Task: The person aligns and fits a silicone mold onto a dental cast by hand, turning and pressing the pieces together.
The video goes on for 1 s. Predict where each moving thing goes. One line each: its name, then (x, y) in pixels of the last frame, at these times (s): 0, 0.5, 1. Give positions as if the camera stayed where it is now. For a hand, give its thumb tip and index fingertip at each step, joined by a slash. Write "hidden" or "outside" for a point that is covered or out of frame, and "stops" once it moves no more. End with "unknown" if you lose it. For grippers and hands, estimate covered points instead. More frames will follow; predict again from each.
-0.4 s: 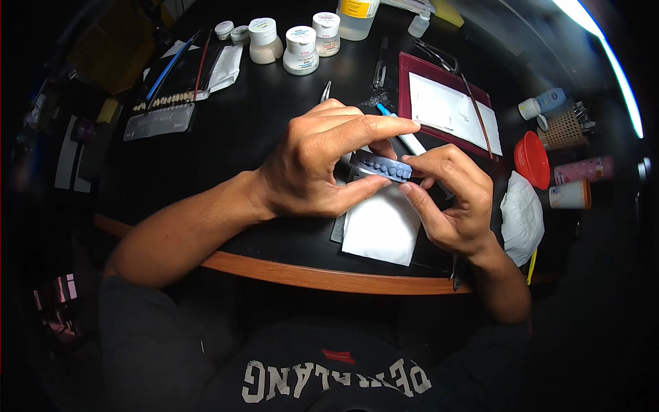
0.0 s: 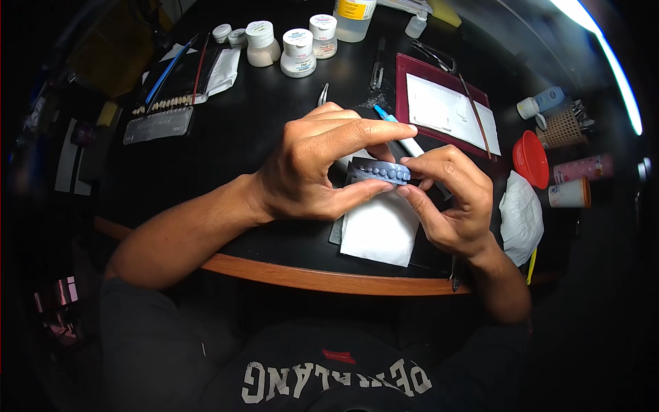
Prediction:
blue-gray dental cast with fitted mold: (380, 171) (394, 159) (393, 163)
left hand: (377, 183)/(410, 131) (382, 182)/(387, 150) (382, 181)/(391, 153)
right hand: (401, 188)/(404, 161) (413, 177)/(415, 148) (411, 181)/(413, 154)

